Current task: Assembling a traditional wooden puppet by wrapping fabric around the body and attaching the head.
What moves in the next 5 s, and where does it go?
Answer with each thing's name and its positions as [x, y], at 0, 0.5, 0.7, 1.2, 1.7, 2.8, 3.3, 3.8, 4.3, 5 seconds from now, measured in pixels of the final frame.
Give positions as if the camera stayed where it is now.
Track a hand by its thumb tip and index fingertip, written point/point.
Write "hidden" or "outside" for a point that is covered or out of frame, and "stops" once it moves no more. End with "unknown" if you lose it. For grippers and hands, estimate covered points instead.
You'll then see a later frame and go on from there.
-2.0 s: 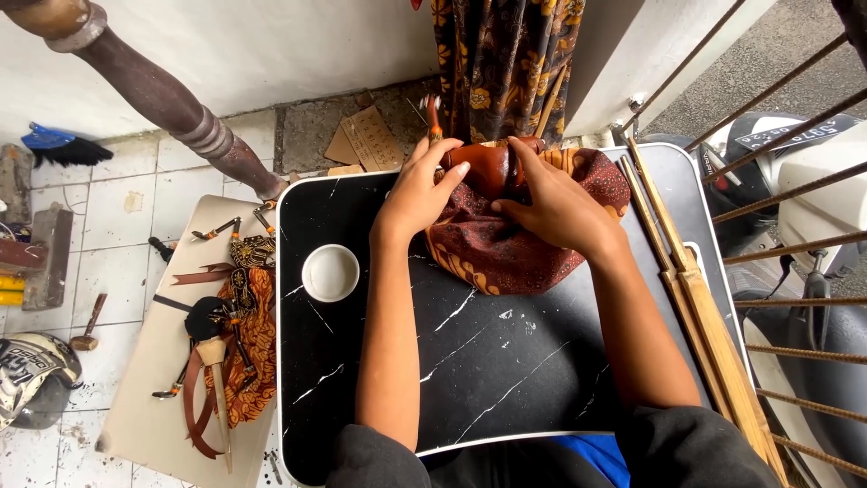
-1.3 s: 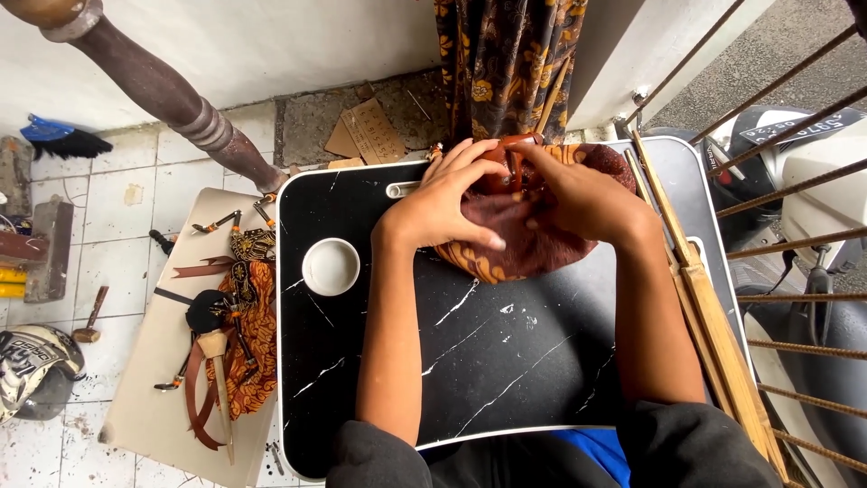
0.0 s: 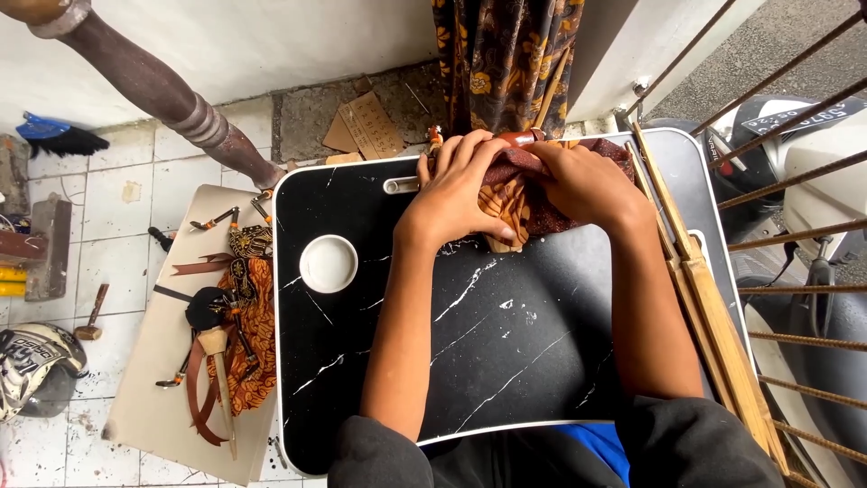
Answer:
wooden puppet body with maroon batik cloth: [522, 194] [525, 195] [538, 186] stops
left hand: [515, 242]/[509, 146] [510, 202]/[508, 145] [501, 158]/[506, 140] [493, 129]/[493, 164] [505, 133]/[511, 154] [841, 146]/[811, 183] outside outside outside unknown
right hand: [541, 180]/[534, 162] [529, 197]/[523, 155] [537, 167]/[533, 143] [534, 146]/[529, 132] [559, 149]/[553, 137] outside outside outside unknown

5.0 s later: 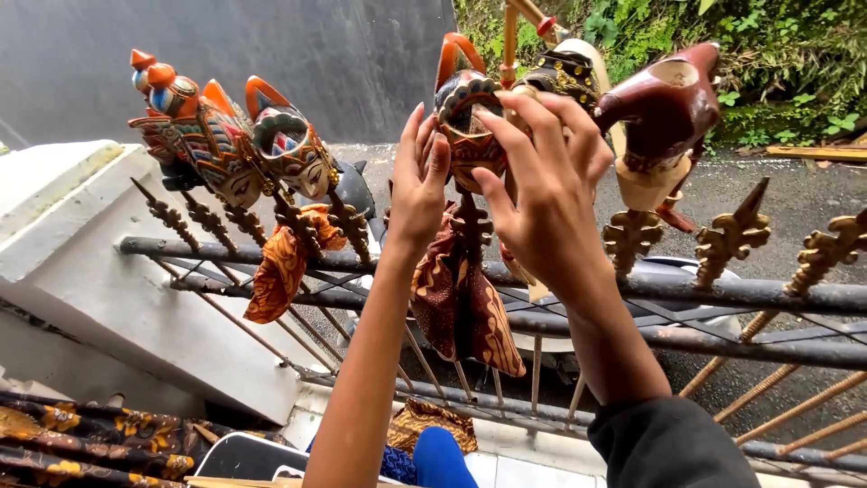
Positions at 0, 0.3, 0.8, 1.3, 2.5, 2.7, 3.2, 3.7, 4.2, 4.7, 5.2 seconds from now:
painted crowned puppet head: [467, 119] [457, 119] [444, 102] [410, 211] outside outside outside outside outside outside outside
left hand: [443, 143]/[424, 109] [435, 140]/[430, 110] [415, 127]/[409, 84] [379, 248]/[349, 185] outside outside outside outside outside outside outside
right hand: [481, 168]/[484, 113] [455, 166]/[466, 78] [453, 148]/[444, 73] [412, 273]/[426, 199] outside outside outside outside outside outside outside

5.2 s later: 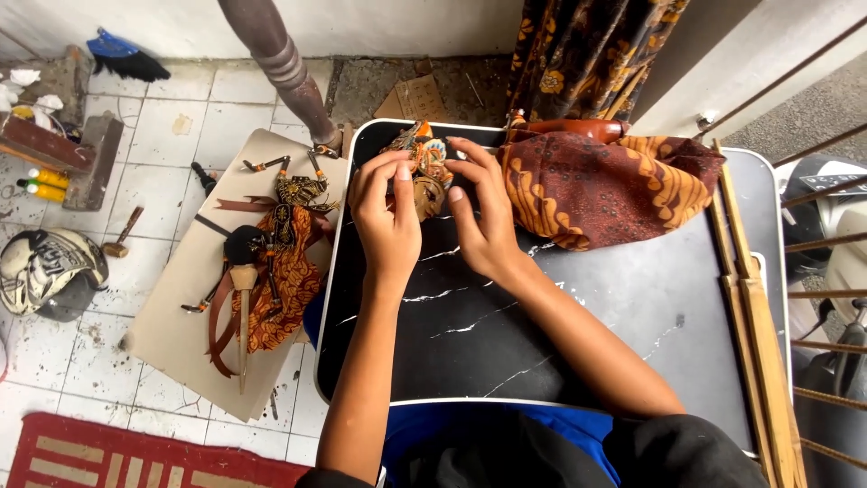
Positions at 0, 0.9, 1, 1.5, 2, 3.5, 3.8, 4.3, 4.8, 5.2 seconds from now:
wooden puppet body with maroon batik cloth: [607, 186] [607, 186] [607, 186] [607, 186] [607, 186] [620, 152] [611, 140] [612, 138] [613, 132] [613, 131]
long tapered bamboo rod: [756, 305] [756, 305] [756, 305] [734, 331] [765, 324] [612, 268] [604, 259] [598, 247] [606, 246] [607, 247]
left hand: [405, 166]/[418, 166] [810, 214]/[803, 222] [805, 221]/[800, 226] [756, 217]/[762, 212] [796, 201]/[804, 172] [580, 211]/[549, 116] [575, 199]/[545, 100] [586, 172]/[548, 76] [597, 157]/[543, 103] [603, 116]/[552, 91]
right hand: [454, 187]/[442, 161] [802, 249]/[827, 223] [783, 260]/[801, 234] [733, 250]/[745, 237] [772, 236]/[761, 226] [602, 180]/[596, 180] [601, 168]/[592, 178] [597, 159]/[599, 173] [610, 161]/[608, 171] [612, 164]/[612, 171]

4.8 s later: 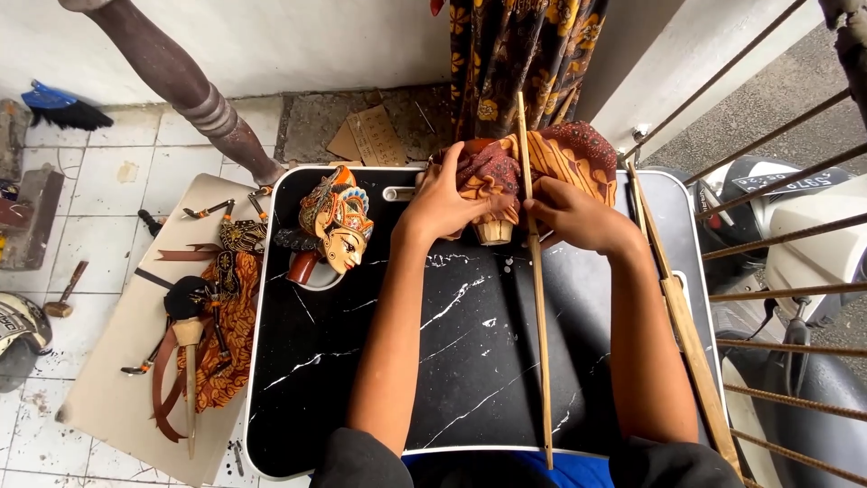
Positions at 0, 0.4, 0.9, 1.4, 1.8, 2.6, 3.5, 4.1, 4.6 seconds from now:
wooden puppet body with maroon batik cloth: [526, 176] [526, 175] [521, 155] [496, 116] [423, 86] [426, 86] [493, 135] [505, 194] [504, 218]
long tapered bamboo rod: [538, 282] [540, 282] [536, 261] [541, 257] [533, 273] [530, 300] [506, 258] [483, 308] [488, 320]
left hand: [513, 202]/[464, 147] [514, 162]/[470, 134] [498, 136]/[445, 114] [452, 112]/[407, 91] [380, 100]/[345, 107] [377, 115]/[340, 92] [474, 140]/[424, 76] [507, 200]/[492, 128] [496, 248]/[498, 149]
right hand: [531, 201]/[533, 208] [535, 201]/[537, 207] [521, 186]/[523, 193] [519, 202]/[516, 197] [501, 239]/[497, 234] [501, 273]/[507, 276] [499, 253]/[514, 257] [524, 223]/[529, 235] [519, 174]/[534, 150]

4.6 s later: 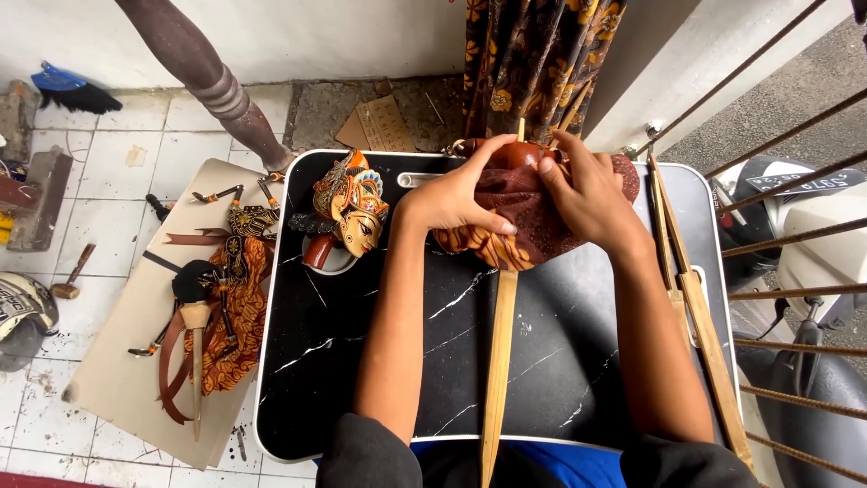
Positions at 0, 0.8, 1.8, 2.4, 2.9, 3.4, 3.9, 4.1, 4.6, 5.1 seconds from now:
wooden puppet body with maroon batik cloth: [526, 206] [522, 236] [504, 237] [483, 240] [503, 235] [530, 230] stops
painted crowned puppet head: [349, 206] [349, 206] [357, 220] [365, 213] [404, 137] [488, 107] [533, 104] [537, 88] [549, 72] [547, 80]
long tapered bamboo rod: [504, 309] [512, 335] stops
left hand: [517, 236]/[520, 136] [491, 190]/[485, 146] [405, 214]/[385, 146] [389, 232]/[377, 160] [439, 165]/[401, 75] [506, 132]/[463, 65] [500, 114]/[491, 62] [502, 118]/[486, 72] [506, 132]/[493, 91] [499, 136]/[496, 109]
right hand: [543, 162]/[556, 139] [523, 193]/[531, 179] [421, 192]/[417, 159] [433, 185]/[426, 159] [521, 178]/[522, 145] [526, 187]/[523, 111] [532, 180]/[562, 75] [533, 165]/[573, 65] [538, 140]/[588, 65] [533, 126]/[578, 76]

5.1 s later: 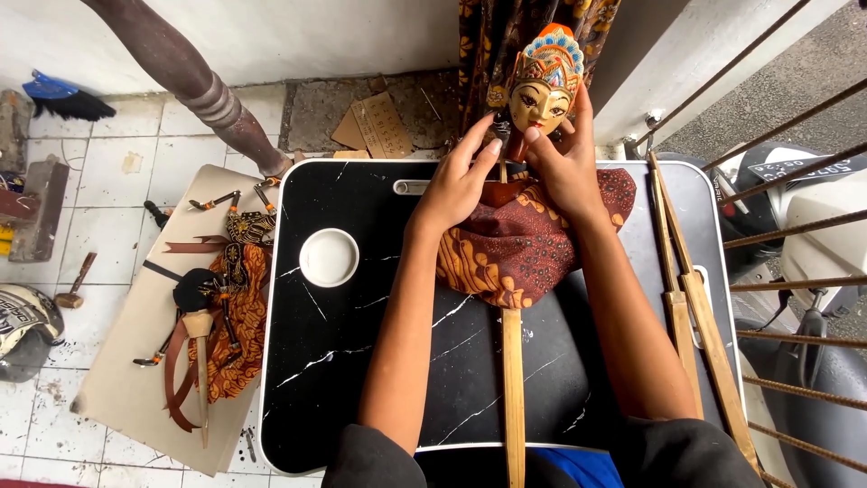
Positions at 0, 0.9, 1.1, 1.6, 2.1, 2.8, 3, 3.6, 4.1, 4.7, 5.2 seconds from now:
wooden puppet body with maroon batik cloth: [518, 244] [518, 244] [518, 244] [518, 244] [518, 244] [518, 244] [518, 244] [537, 272] [536, 288] [531, 292] [539, 296]
painted crowned puppet head: [545, 88] [517, 108] [521, 108] [518, 112] [514, 115] [531, 126] [526, 128] [548, 132] [541, 132] [533, 147] [551, 126]
long tapered bamboo rod: [512, 335] [512, 335] [512, 335] [512, 335] [512, 335] [512, 335] [512, 335] [531, 364] [529, 378] [525, 384] [532, 389]
left hand: [496, 146]/[492, 116] [485, 139]/[483, 151] [491, 142]/[479, 124] [514, 147]/[482, 113] [512, 146]/[475, 121] [525, 152]/[490, 120] [524, 152]/[480, 119] [540, 177]/[499, 117] [519, 160]/[491, 114] [519, 169]/[491, 126] [517, 156]/[499, 106]
right hand: [531, 133]/[576, 79] [522, 150]/[543, 91] [527, 155]/[554, 83] [520, 157]/[551, 81] [517, 161]/[541, 91] [552, 126]/[557, 82] [538, 139]/[536, 99] [567, 137]/[571, 81] [557, 143]/[548, 102] [540, 160]/[533, 111] [571, 152]/[558, 90]

